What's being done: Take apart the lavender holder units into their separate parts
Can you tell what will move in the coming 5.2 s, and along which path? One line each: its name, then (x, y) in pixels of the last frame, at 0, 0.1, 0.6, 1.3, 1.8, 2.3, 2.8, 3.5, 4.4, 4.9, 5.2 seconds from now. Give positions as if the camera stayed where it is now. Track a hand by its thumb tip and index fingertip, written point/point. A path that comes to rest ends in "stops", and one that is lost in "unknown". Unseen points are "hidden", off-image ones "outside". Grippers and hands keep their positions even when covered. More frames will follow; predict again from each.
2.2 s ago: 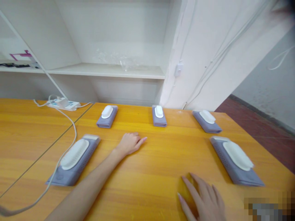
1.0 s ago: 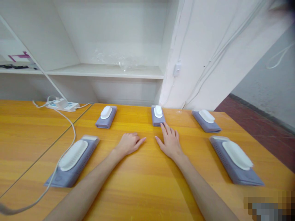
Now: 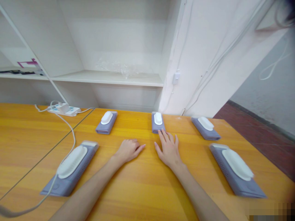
lavender holder body: (158, 124) (158, 124) (159, 125) (153, 140) (154, 141) (154, 142) (154, 141) (154, 142) (152, 142) (147, 135) (149, 138)
white oval brush: (158, 118) (158, 118) (159, 119) (155, 134) (154, 136) (155, 137) (153, 137) (153, 137) (151, 137) (147, 131) (149, 134)
clear plastic cap: (157, 112) (157, 112) (157, 113) (163, 128) (168, 141) (168, 142) (166, 142) (167, 143) (165, 143) (168, 140) (168, 141)
small white lint roller: hidden hidden hidden hidden (167, 140) (167, 142) (166, 142) (166, 142) (165, 143) (160, 133) (163, 138)
left hand: (145, 146)/(138, 150) (144, 146)/(138, 150) (144, 146)/(138, 150) (147, 148)/(147, 135) (153, 153)/(145, 137) (153, 150)/(148, 132) (153, 150)/(147, 131) (153, 150)/(148, 132) (150, 152)/(146, 132) (147, 143)/(140, 127) (148, 147)/(142, 128)
right hand: (158, 143)/(158, 131) (157, 143)/(157, 132) (157, 142)/(157, 130) (157, 145)/(157, 132) (160, 147)/(164, 133) (159, 149)/(165, 133) (159, 149)/(164, 132) (158, 150)/(163, 134) (157, 153)/(161, 136) (161, 144)/(168, 131) (159, 147)/(167, 131)

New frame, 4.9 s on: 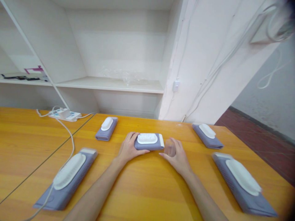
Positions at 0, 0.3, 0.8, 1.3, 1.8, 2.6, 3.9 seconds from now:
lavender holder body: (148, 143) (150, 146) (151, 149) (151, 150) (149, 147) (147, 143) (148, 144)
white oval brush: (147, 138) (150, 142) (151, 146) (151, 148) (149, 144) (146, 139) (148, 140)
clear plastic cap: (170, 148) (169, 149) (170, 152) (171, 153) (173, 155) (168, 154) (168, 154)
small white lint roller: (161, 141) (164, 146) (166, 149) (167, 152) (170, 150) (174, 144) (169, 146)
left hand: (148, 151)/(141, 134) (149, 155)/(143, 134) (149, 157)/(144, 136) (149, 159)/(144, 137) (148, 157)/(142, 136) (146, 152)/(138, 133) (148, 152)/(141, 134)
right hand: (162, 152)/(169, 138) (160, 155)/(168, 139) (159, 158)/(165, 141) (159, 161)/(166, 146) (161, 157)/(171, 147) (169, 150)/(176, 140) (169, 150)/(170, 139)

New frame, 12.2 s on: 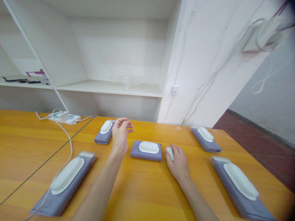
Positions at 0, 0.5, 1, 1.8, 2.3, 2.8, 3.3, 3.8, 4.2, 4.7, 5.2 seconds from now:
small white lint roller: (170, 153) (170, 153) (170, 153) (169, 153) (170, 153) (174, 151) (175, 152) stops
left hand: (129, 122)/(127, 121) (128, 132)/(124, 131) (130, 133)/(126, 131) (126, 134)/(124, 131) (121, 129)/(129, 135) (138, 140)/(138, 137) (150, 145)/(146, 140) (158, 153)/(152, 149) (159, 153)/(151, 145) (158, 151)/(153, 147) (152, 148)/(145, 138)
right hand: (168, 152)/(170, 146) (168, 152)/(170, 146) (168, 152)/(170, 146) (168, 152)/(170, 146) (168, 152)/(170, 146) (172, 150)/(175, 146) (159, 157)/(164, 144) (153, 162)/(159, 144) (152, 164)/(157, 143) (152, 164)/(157, 144) (157, 158)/(159, 144)

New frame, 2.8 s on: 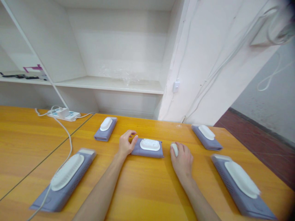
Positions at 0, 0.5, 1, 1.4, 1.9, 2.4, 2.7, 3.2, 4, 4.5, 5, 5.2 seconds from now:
left hand: (138, 137)/(138, 135) (150, 142)/(147, 137) (159, 151)/(152, 146) (160, 150)/(152, 143) (158, 148)/(153, 145) (153, 145)/(146, 136) (150, 143)/(144, 135) (150, 144)/(146, 136) (153, 150)/(151, 137) (150, 150)/(155, 140) stops
right hand: (173, 147)/(175, 144) (160, 155)/(164, 142) (154, 159)/(160, 141) (152, 161)/(158, 141) (152, 161)/(158, 141) (157, 155)/(159, 141) (160, 154)/(159, 143) (158, 156)/(159, 142) (159, 156)/(159, 142) (159, 157)/(158, 143) stops

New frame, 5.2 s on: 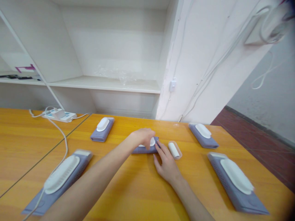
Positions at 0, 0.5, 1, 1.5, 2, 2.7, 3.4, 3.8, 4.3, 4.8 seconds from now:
lavender holder body: (145, 147) (145, 148) (145, 148) (143, 145) (148, 145) (147, 145) (150, 145) (154, 149) (149, 144) (152, 140)
white oval brush: (149, 142) (148, 143) (150, 142) (158, 150) (166, 146) (166, 148) (168, 151) stops
left hand: (148, 148)/(153, 140) (148, 148)/(154, 140) (152, 147)/(156, 136) (162, 148)/(159, 139) (151, 151)/(150, 143) (144, 153)/(138, 137) (146, 151)/(136, 145) (157, 167)/(144, 145) (146, 146)/(144, 139) (150, 143)/(150, 136)
right hand: (156, 156)/(154, 144) (157, 155)/(154, 145) (156, 155)/(156, 143) (154, 156)/(161, 142) (164, 152)/(166, 139) (165, 151)/(163, 143) (148, 161)/(144, 158) (152, 157)/(154, 145) (151, 154)/(155, 142) (154, 152)/(161, 138)

